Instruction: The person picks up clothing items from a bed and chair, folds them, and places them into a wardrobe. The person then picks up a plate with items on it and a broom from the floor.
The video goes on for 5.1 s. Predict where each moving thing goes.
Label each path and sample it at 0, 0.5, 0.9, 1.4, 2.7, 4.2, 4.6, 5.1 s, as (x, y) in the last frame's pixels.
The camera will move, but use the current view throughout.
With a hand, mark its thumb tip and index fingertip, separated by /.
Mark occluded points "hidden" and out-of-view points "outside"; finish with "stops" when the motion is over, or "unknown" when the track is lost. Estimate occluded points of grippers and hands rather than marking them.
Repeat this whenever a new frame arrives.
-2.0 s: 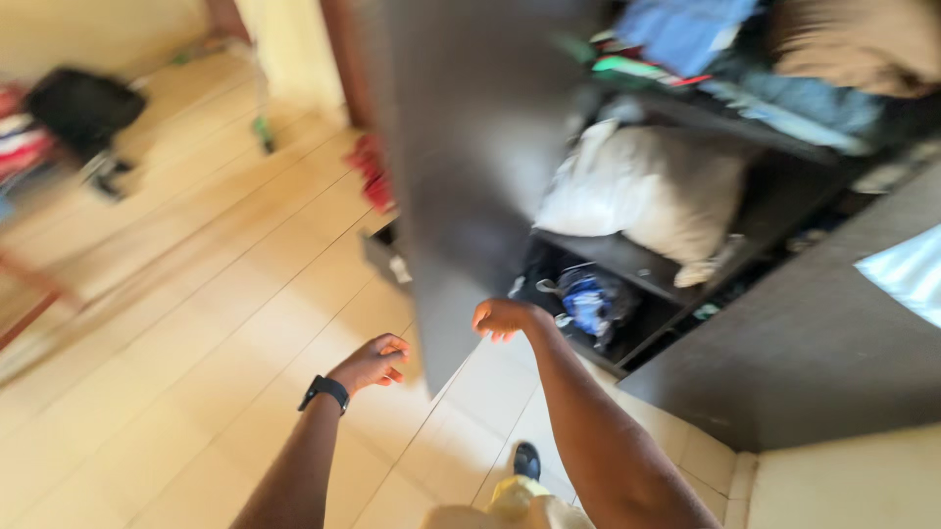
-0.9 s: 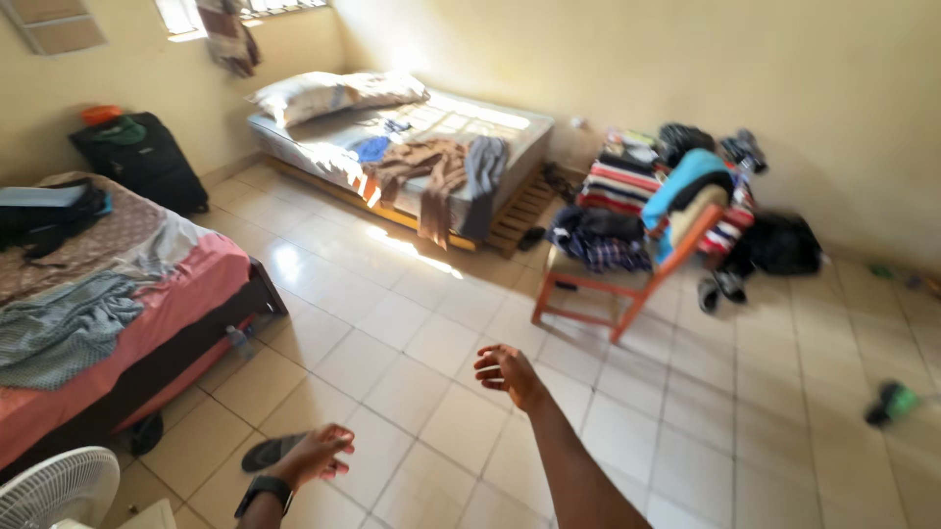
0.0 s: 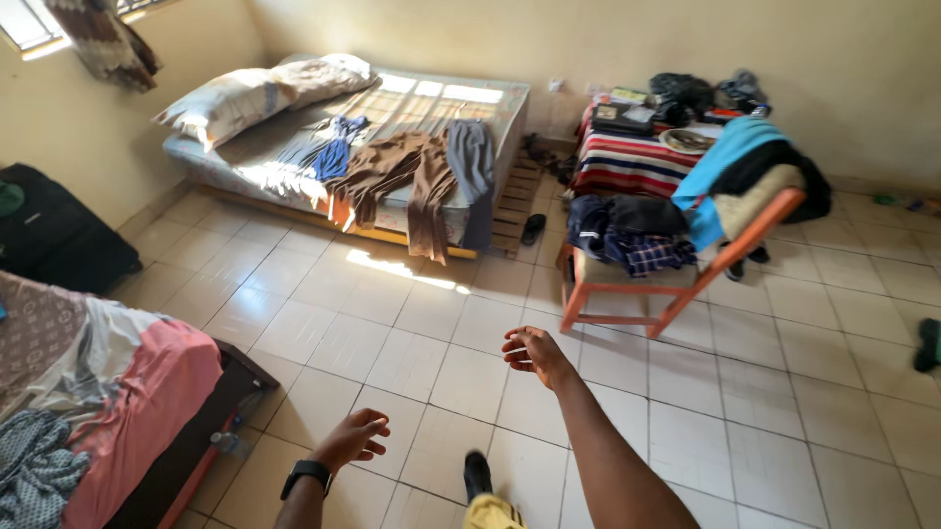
gray drawstring sweatpants: (470, 169) (470, 169) (470, 169) (470, 169) (470, 169) (470, 169) (473, 165) (456, 130)
left hand: (380, 420)/(383, 422) (346, 318)/(348, 325) (362, 273)/(363, 280) (351, 201)/(354, 209) (354, 128)/(358, 135) (432, 101)/(433, 107) (435, 106)/(437, 111) (439, 93)/(439, 101)
right hand: (516, 338)/(509, 341) (451, 237)/(446, 242) (446, 195)/(441, 200) (440, 155)/(438, 159) (422, 95)/(421, 99) (487, 130)/(494, 126) (482, 133)/(492, 133) (460, 97)/(457, 96)

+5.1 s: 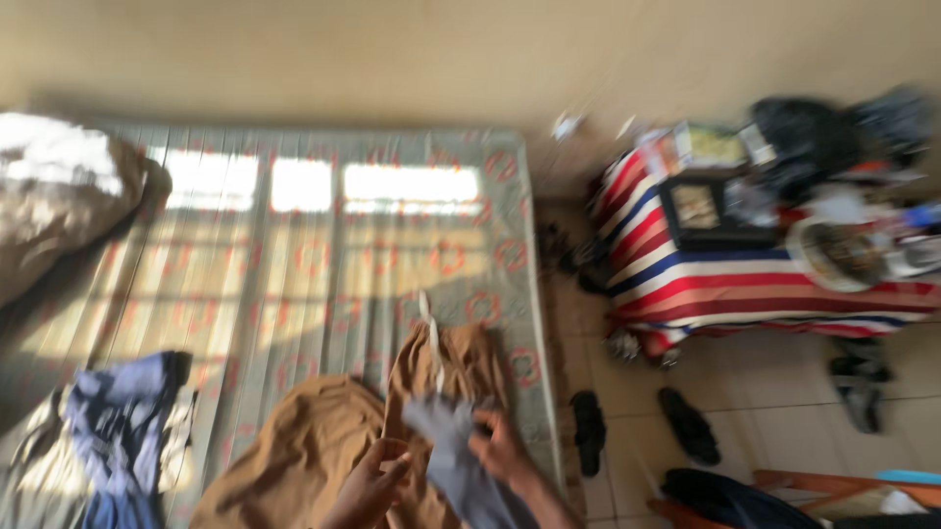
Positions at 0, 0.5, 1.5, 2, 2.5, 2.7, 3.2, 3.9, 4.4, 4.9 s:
gray drawstring sweatpants: (462, 467) outside outside outside outside outside outside outside outside outside
left hand: (410, 454)/(408, 449) outside/(536, 514) outside outside outside outside outside outside outside outside
right hand: (472, 441)/(460, 433) outside unknown

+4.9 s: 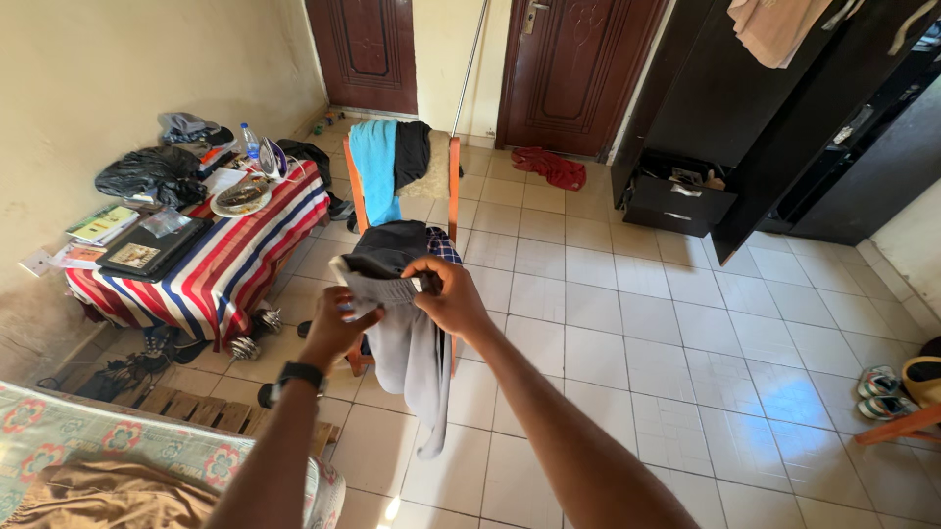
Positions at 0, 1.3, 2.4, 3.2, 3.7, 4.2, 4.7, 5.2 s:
gray drawstring sweatpants: (407, 338) (403, 365) (415, 401) (384, 376) (395, 394) (402, 390) (419, 428) (405, 393)
left hand: (380, 317)/(350, 294) (379, 323)/(376, 310) (361, 334)/(358, 330) (330, 309)/(338, 305) (348, 331)/(346, 313) (339, 327)/(329, 319) (393, 354)/(379, 351) (421, 348)/(419, 349)
right hand: (423, 299)/(410, 281) (456, 322)/(450, 282) (461, 306)/(454, 315) (443, 323)/(458, 299) (440, 363)/(434, 333) (421, 343)/(432, 341) (408, 401)/(422, 402) (444, 357)/(442, 365)

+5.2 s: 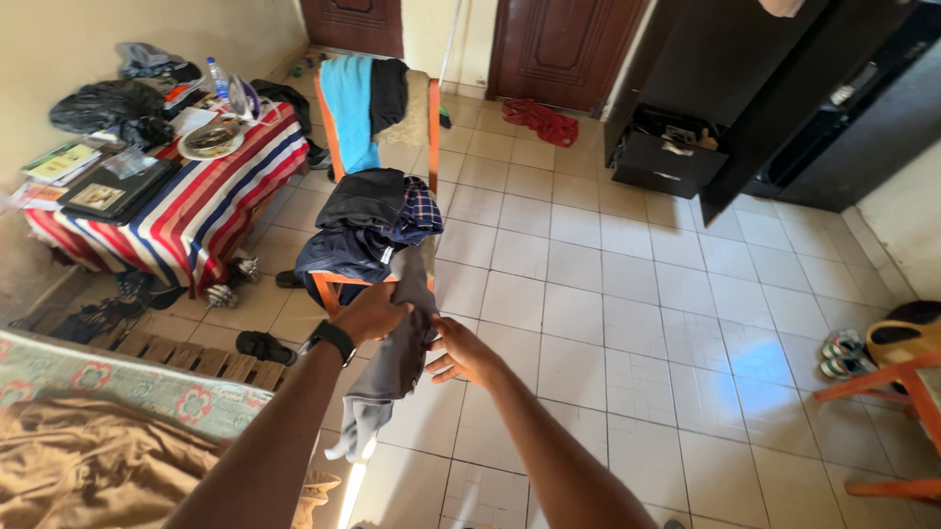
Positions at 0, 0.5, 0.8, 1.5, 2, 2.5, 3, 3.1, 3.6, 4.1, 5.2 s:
gray drawstring sweatpants: (394, 350) (428, 338) (432, 334) (389, 322) (341, 321) (323, 338) (386, 369) (402, 374) (433, 343) (481, 277) (562, 232)
left hand: (412, 307)/(411, 308) (489, 317)/(472, 288) (356, 277)/(359, 297) (356, 293)/(345, 297) (337, 291)/(336, 300) (342, 292)/(346, 297) (345, 291)/(329, 275) (339, 296)/(329, 284) (368, 336)/(374, 339) (413, 260)/(445, 261) (540, 183)/(537, 200)
right hand: (435, 317)/(433, 325) (457, 321)/(436, 318) (457, 320)/(438, 320) (474, 309)/(470, 311) (383, 351)/(383, 314) (331, 350)/(344, 281) (403, 355)/(406, 330) (414, 361)/(424, 338) (439, 331)/(459, 318) (522, 270)/(506, 254) (599, 217)/(580, 199)

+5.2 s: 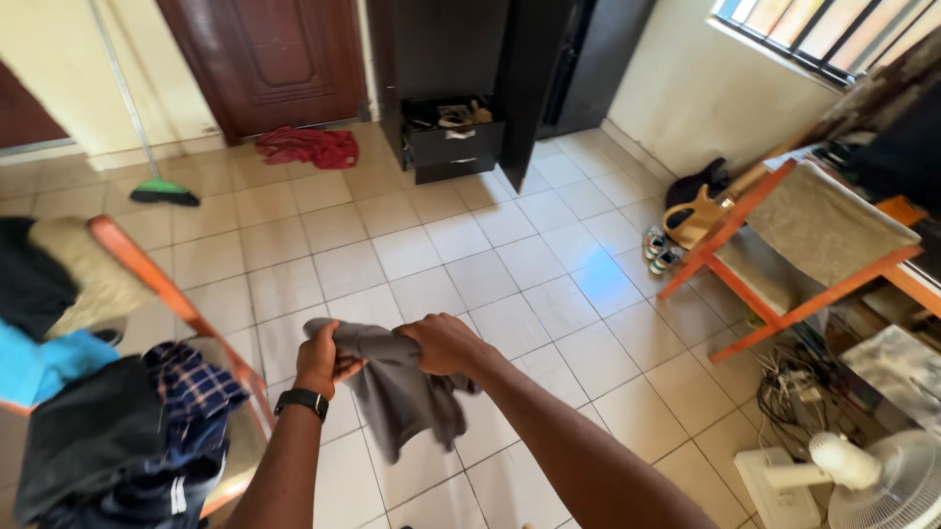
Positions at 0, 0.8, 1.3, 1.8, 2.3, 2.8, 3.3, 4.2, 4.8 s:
gray drawstring sweatpants: (397, 382) (509, 207) (557, 152) (607, 151) (643, 110) (677, 66) (683, 34) outside outside
left hand: (334, 323)/(344, 340) (434, 251)/(432, 259) (516, 169)/(518, 173) (586, 125)/(585, 141) (618, 98)/(619, 110) (656, 45)/(644, 61) (665, 16)/(660, 36) outside outside
right hand: (431, 352)/(396, 336) (536, 208)/(520, 190) (620, 144)/(602, 127) (659, 156)/(649, 156) (685, 91)/(681, 94) (712, 46)/(704, 46) (711, 11)/(707, 13) outside outside

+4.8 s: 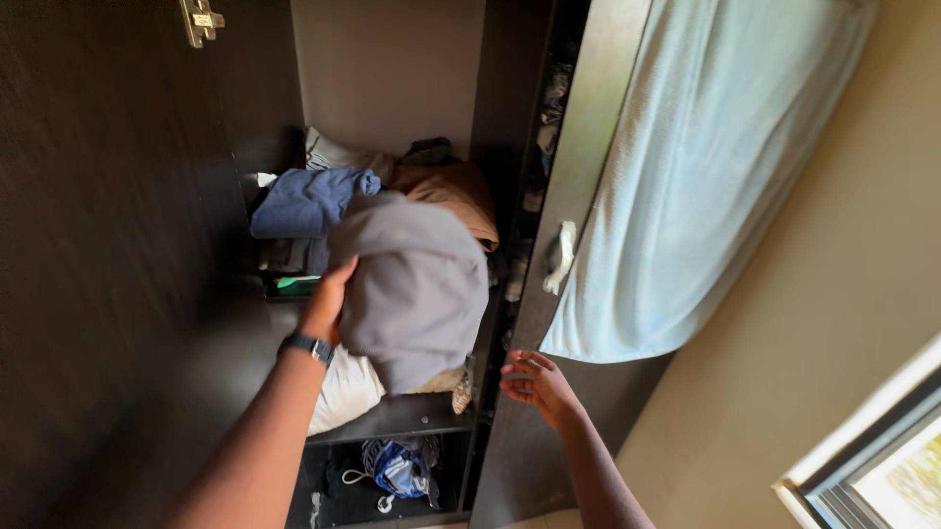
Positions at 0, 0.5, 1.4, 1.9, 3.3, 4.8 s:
gray drawstring sweatpants: (412, 287) (427, 168) (432, 186) (437, 190) (384, 210) (384, 210)
left hand: (354, 256)/(374, 254) (369, 134)/(396, 139) (386, 173)/(375, 179) (389, 164)/(384, 160) (368, 270)/(347, 241) (374, 408)/(355, 384)
right hand: (518, 358)/(511, 359) (507, 336)/(501, 334) (427, 208)/(420, 182) (424, 213)/(414, 195) (379, 297)/(372, 238) (409, 372)/(391, 356)

